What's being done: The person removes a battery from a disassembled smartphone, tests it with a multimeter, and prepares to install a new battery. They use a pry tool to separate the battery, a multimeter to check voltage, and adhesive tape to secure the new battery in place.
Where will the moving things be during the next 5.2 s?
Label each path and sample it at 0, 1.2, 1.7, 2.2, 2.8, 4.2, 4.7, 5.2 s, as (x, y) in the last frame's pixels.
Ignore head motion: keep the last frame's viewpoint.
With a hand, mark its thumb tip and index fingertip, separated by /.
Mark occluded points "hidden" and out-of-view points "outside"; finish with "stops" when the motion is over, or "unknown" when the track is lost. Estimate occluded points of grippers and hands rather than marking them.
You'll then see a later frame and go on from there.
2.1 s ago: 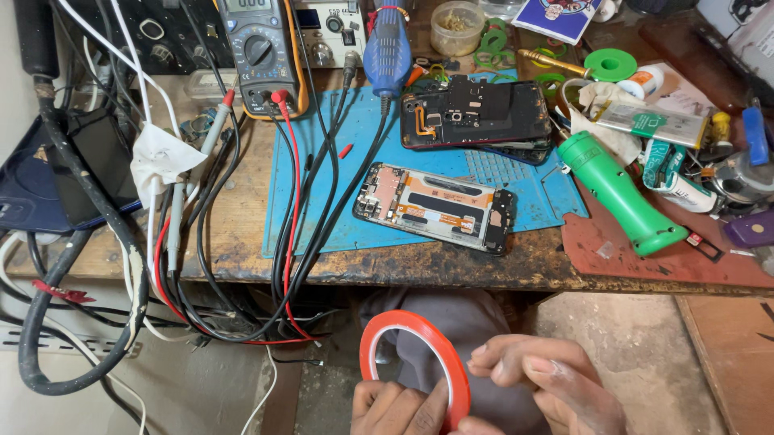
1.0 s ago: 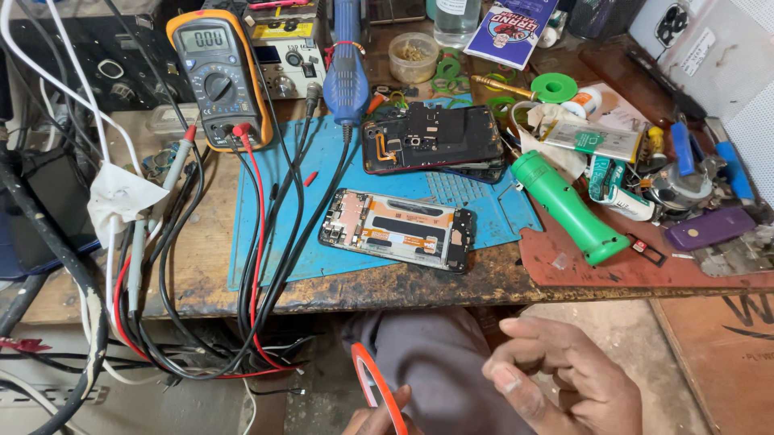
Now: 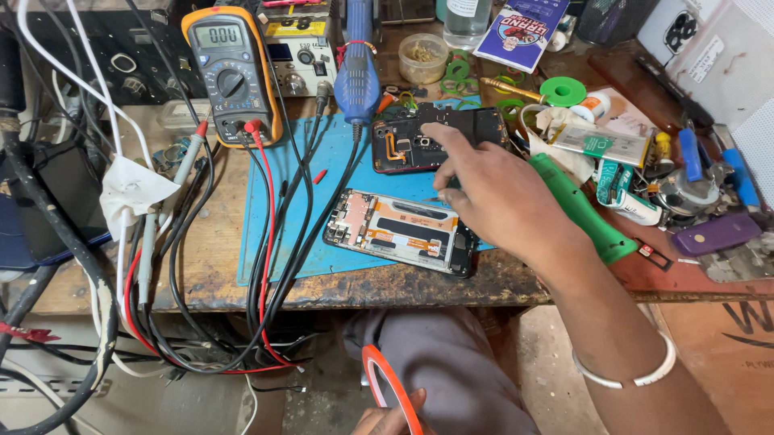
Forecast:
red adhesive tape roll: (391, 391) (369, 404) (393, 402) (412, 397) (517, 426) (508, 423) (516, 422) (526, 266)
left hand: (422, 421)/(417, 392) outside/(404, 408) (444, 433)/(405, 381) (438, 432)/(427, 391) (472, 421)/(450, 407) (447, 424)/(442, 414) (426, 390)/(423, 378) (401, 219)/(390, 219)
right hand: (450, 198)/(433, 130) outside/(447, 395) (469, 424)/(469, 415) (483, 427)/(483, 414) (587, 389)/(584, 377) (574, 397)/(569, 407) (574, 392)/(573, 382) (476, 205)/(494, 194)

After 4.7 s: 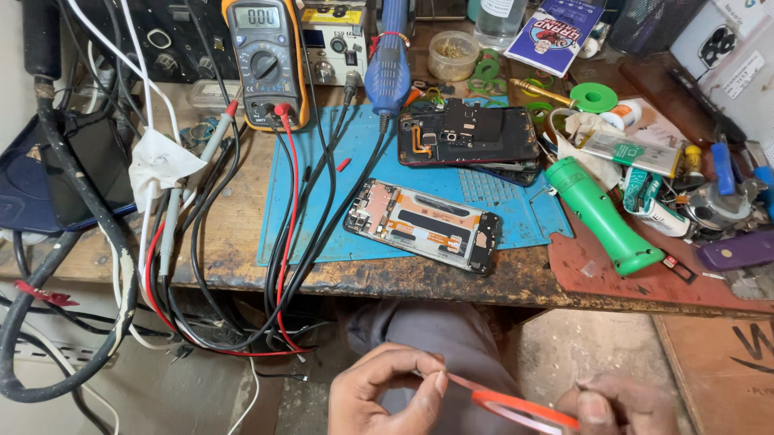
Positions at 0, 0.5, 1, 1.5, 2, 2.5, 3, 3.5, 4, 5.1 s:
red adhesive tape roll: (524, 411) (547, 258) (541, 248) stops
left hand: (440, 370)/(438, 359) (426, 200)/(414, 201) (421, 193)/(408, 187) (418, 191)/(386, 182) (420, 203)/(423, 195) (460, 242)/(457, 207) (456, 249)/(456, 199) (448, 249)/(443, 194) (438, 244)/(445, 184) (440, 253)/(452, 191)
right hand: (586, 386)/(585, 377) (504, 191)/(522, 182) (492, 185)/(510, 177) (495, 195)/(506, 185) (492, 185)/(490, 172) (491, 195)/(476, 184) (494, 204)/(487, 191) (495, 196)/(478, 191) (488, 194)/(468, 191) (481, 208)/(468, 200)

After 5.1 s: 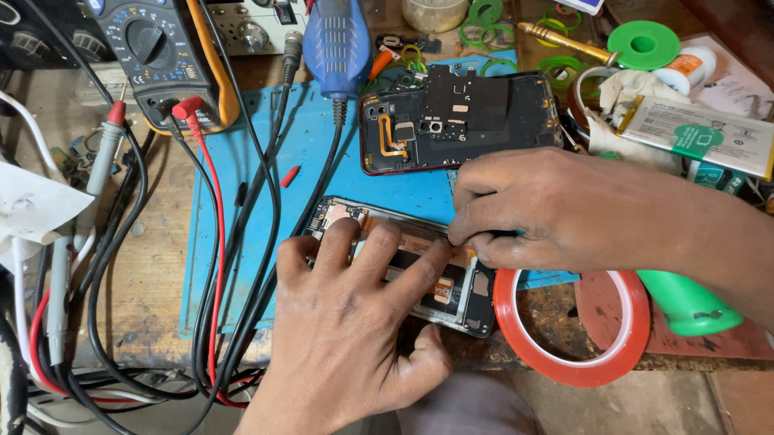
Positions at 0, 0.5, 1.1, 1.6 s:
red adhesive tape roll: (571, 313) (571, 313) (567, 308) (588, 328)
right hand: (483, 258)/(464, 241) (485, 265)/(467, 239) (548, 259)/(515, 235) (579, 288)/(526, 266)

